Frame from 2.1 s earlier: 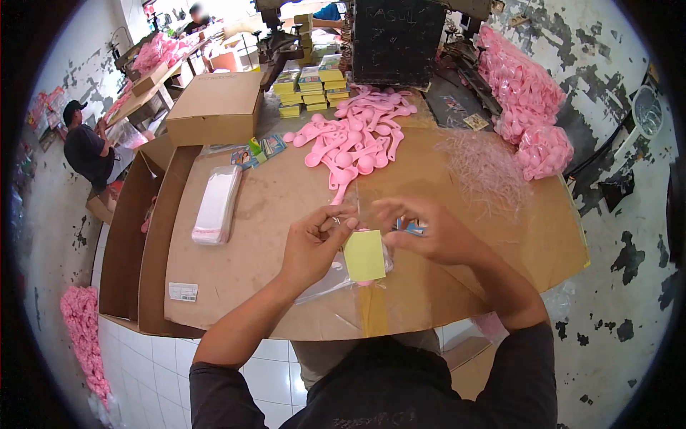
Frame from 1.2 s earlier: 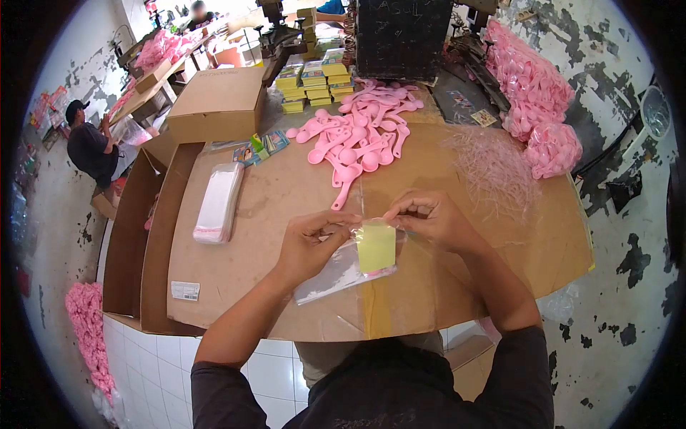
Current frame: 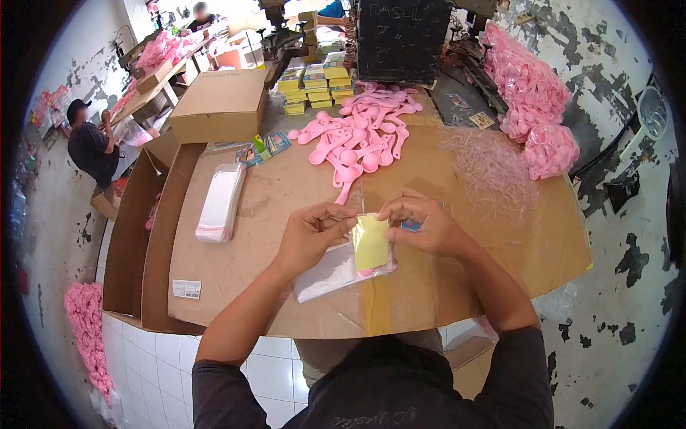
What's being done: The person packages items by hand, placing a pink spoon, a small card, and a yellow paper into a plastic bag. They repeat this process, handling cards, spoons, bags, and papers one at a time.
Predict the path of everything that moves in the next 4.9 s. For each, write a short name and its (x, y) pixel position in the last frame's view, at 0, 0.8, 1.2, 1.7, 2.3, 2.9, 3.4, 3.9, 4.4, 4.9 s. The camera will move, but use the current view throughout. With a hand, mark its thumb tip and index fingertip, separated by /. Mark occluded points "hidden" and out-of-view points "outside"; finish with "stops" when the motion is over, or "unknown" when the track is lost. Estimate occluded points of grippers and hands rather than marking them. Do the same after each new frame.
clear bag with yellow-backed card and pink spoon: (372, 243) (258, 150) hidden hidden hidden hidden hidden hidden hidden hidden
clear plastic bag: hidden hidden (341, 265) (347, 261) (348, 260) (349, 261) (349, 250) (341, 238) (345, 246) (346, 254)
blue picture card with yellow back: hidden (421, 217) (421, 217) (425, 206) (404, 212) (356, 256) (350, 254) (341, 240) (346, 244) (349, 251)
pink plastic spoon: (346, 187) (346, 187) (346, 187) (346, 187) (346, 187) (346, 187) (369, 200) (390, 212) (380, 209) (384, 219)
left hand: (352, 224)/(354, 215) (247, 167)/(249, 163) (341, 227)/(335, 209) (352, 242)/(351, 232) (358, 232)/(356, 210) (361, 233)/(360, 208) (353, 225)/(359, 215) (341, 211)/(346, 201) (352, 222)/(355, 210) (359, 229)/(363, 219)
right hand: (392, 232)/(383, 221) (424, 195)/(415, 176) (429, 220)/(426, 203) (432, 199)/(430, 187) (410, 209)/(408, 195) (384, 232)/(377, 222) (362, 208)/(344, 197) (398, 215)/(394, 206) (381, 208)/(371, 192) (393, 228)/(380, 211)

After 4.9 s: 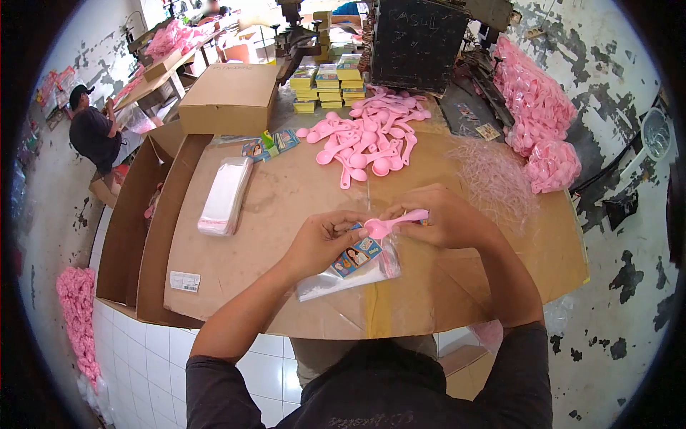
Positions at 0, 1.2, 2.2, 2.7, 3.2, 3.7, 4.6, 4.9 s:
clear plastic bag: (354, 255) (359, 236) (355, 252) (366, 243) (373, 245) (380, 249) (380, 248) (379, 243)
blue picture card with yellow back: (355, 253) (360, 239) (356, 254) (366, 244) (372, 243) (378, 250) (378, 248) (377, 242)
pink plastic spoon: (393, 223) (378, 227) hidden hidden (374, 271) (380, 274) (379, 277) (380, 270)
left hand: (367, 232)/(371, 222) (370, 245)/(372, 212) (360, 228)/(362, 207) (355, 217)/(363, 211) (357, 217)/(362, 214) (357, 229)/(365, 219) stops
right hand: (402, 233)/(390, 215) (377, 218)/(378, 207) (446, 179)/(448, 183) (478, 179)/(474, 157) (387, 224)/(382, 216) (397, 222)/(390, 217) (398, 227)/(392, 222) (394, 240)/(383, 216)

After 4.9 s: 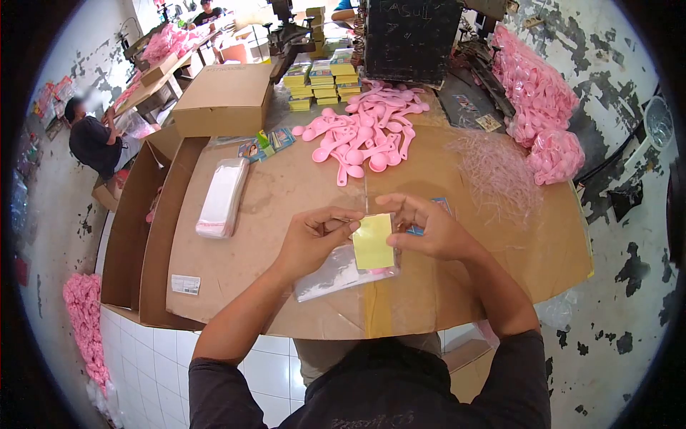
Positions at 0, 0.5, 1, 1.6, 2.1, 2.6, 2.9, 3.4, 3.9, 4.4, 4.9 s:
clear plastic bag: (374, 242) (360, 217) hidden hidden hidden hidden hidden hidden hidden hidden hidden
blue picture card with yellow back: (373, 241) (358, 212) hidden hidden hidden hidden hidden hidden hidden hidden hidden
pink plastic spoon: (376, 270) (368, 248) hidden hidden hidden hidden hidden hidden hidden hidden hidden
blue picture card with yellow back: hidden hidden (425, 217) (432, 214) (434, 213) (392, 259) (404, 220) (405, 224) (379, 236) (355, 256) (353, 265)
left hand: (356, 227)/(360, 219) (350, 225)/(348, 218) (287, 179)/(310, 178) (357, 245)/(357, 235) (359, 248)/(358, 241) (357, 237)/(356, 220) (362, 238)/(358, 212) (365, 243)/(363, 210) (366, 241)/(362, 204) (362, 240)/(361, 208) (365, 248)/(368, 227)
right hand: (390, 239)/(379, 214) (399, 209)/(391, 186) (433, 214)/(431, 194) (442, 209)/(441, 198) (443, 192)/(444, 188) (401, 245)/(401, 243) (414, 212)/(410, 200) (413, 213)/(408, 201) (394, 224)/(392, 203) (381, 240)/(375, 229) (297, 133)/(298, 116)

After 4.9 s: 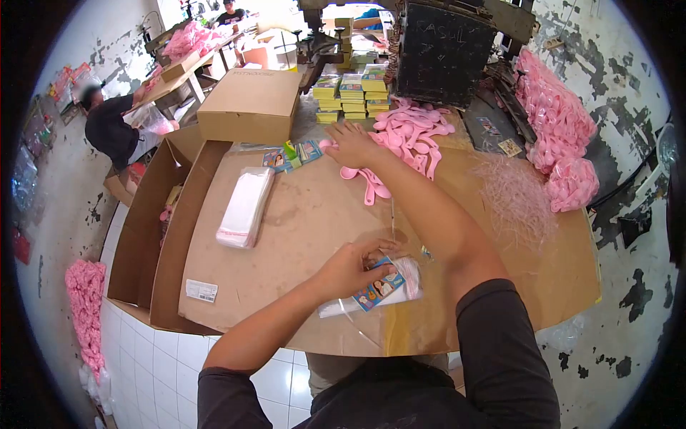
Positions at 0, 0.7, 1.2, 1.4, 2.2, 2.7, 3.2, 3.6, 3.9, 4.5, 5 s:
clear plastic bag: (375, 287) (374, 287) (377, 278) (378, 281) (376, 284) (382, 298) (392, 283) (388, 308) (389, 308) (392, 290) (398, 280)
blue picture card with yellow back: (378, 285) (377, 287) (378, 280) (379, 281) (378, 285) (384, 304) (392, 290) (386, 316) (388, 315) (392, 294) (398, 283)
pink plastic spoon: hidden (401, 179) (418, 226) (432, 229) (425, 251) (389, 281) (405, 260) hidden hidden hidden hidden
pile of pink plastic spoons: (399, 139) (412, 152) stops
left hand: (391, 270)/(395, 249) (390, 269)/(396, 249) (382, 249)/(389, 225) (387, 257)/(393, 232) (391, 265)/(397, 244) (394, 273)/(407, 258) (392, 278)/(402, 238) (390, 264)/(397, 233) (390, 270)/(392, 230) (387, 251)/(394, 224) (387, 248)/(395, 226)
right hand: (325, 147)/(326, 130) (415, 190)/(402, 179) (429, 230)/(421, 222) (444, 232)/(436, 227) (433, 251)/(428, 245) (447, 233)/(403, 209) (426, 245)/(414, 236) (418, 238)/(419, 223) (405, 253)/(406, 237) (534, 187)/(533, 176) (414, 261)/(406, 245)

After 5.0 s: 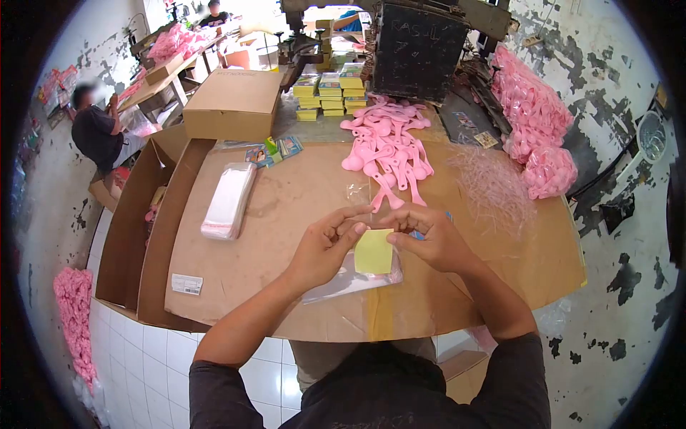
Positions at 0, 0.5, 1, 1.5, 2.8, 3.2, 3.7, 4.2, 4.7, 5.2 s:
clear plastic bag: (373, 250) (378, 250) (389, 252) (390, 254) (159, 201) hidden hidden hidden hidden hidden
blue picture card with yellow back: (373, 251) (378, 249) (388, 252) (389, 253) (159, 199) hidden hidden hidden hidden hidden
blue picture card with yellow back: (433, 226) (433, 226) (433, 226) (433, 226) (433, 226) (433, 226) (433, 226) (433, 226) (433, 215) (406, 266)
stack of clear plastic bags: (349, 280) (349, 280) (349, 280) (349, 280) (349, 280) (349, 280) (349, 280) (349, 280) (349, 280) (357, 260)
left hand: (364, 228)/(371, 208) (368, 230)/(375, 221) (365, 237)/(375, 229) (368, 240)/(377, 226) (181, 253)/(199, 223) outside outside (370, 256)/(364, 236) (363, 249)/(359, 241) (360, 229)/(359, 216)
right hand: (390, 240)/(383, 226) (397, 230)/(391, 224) (405, 231)/(397, 228) (403, 234)/(398, 229) (397, 258)/(387, 246) (395, 255)/(388, 244) (420, 244)/(412, 230) (444, 221)/(444, 210) (443, 216)/(442, 211) (411, 271)/(406, 266)

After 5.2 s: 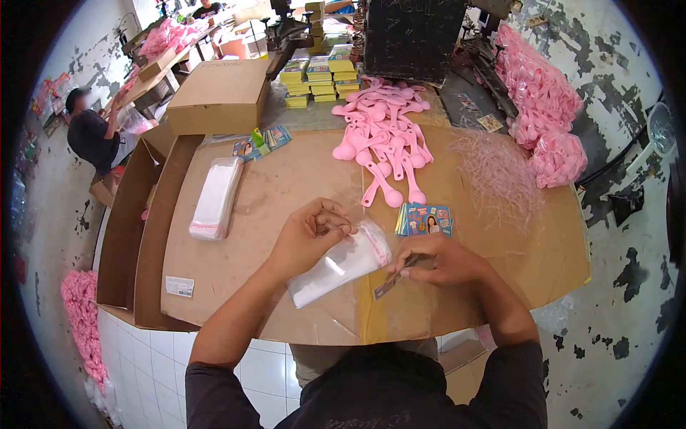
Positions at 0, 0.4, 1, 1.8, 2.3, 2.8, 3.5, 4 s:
clear plastic bag: (339, 263) (337, 271) (335, 275) (353, 271) (352, 262) (355, 267) (341, 277) (366, 251)
blue picture card with yellow back: (390, 282) (407, 216) (404, 219) (383, 240) (356, 253) (361, 259) (345, 273) (373, 254)
pink plastic spoon: (387, 190) (387, 190) (387, 190) (387, 190) (387, 190) (380, 209) (333, 289) (364, 272)
stack of clear plastic bags: (340, 268) (323, 286) stops
left hand: (349, 228)/(347, 213) (357, 239)/(356, 209) (361, 246)/(361, 209) (370, 253)/(370, 214) (358, 236)/(362, 221) (360, 237)/(366, 225) (356, 237)/(364, 219) (356, 246)/(368, 222)
right hand: (405, 274)/(399, 268) (418, 213)/(418, 197) (417, 214)/(415, 202) (386, 225)/(386, 210) (409, 181)/(414, 172) (388, 198)/(394, 152) (368, 243)/(359, 233) (372, 234)/(372, 223)

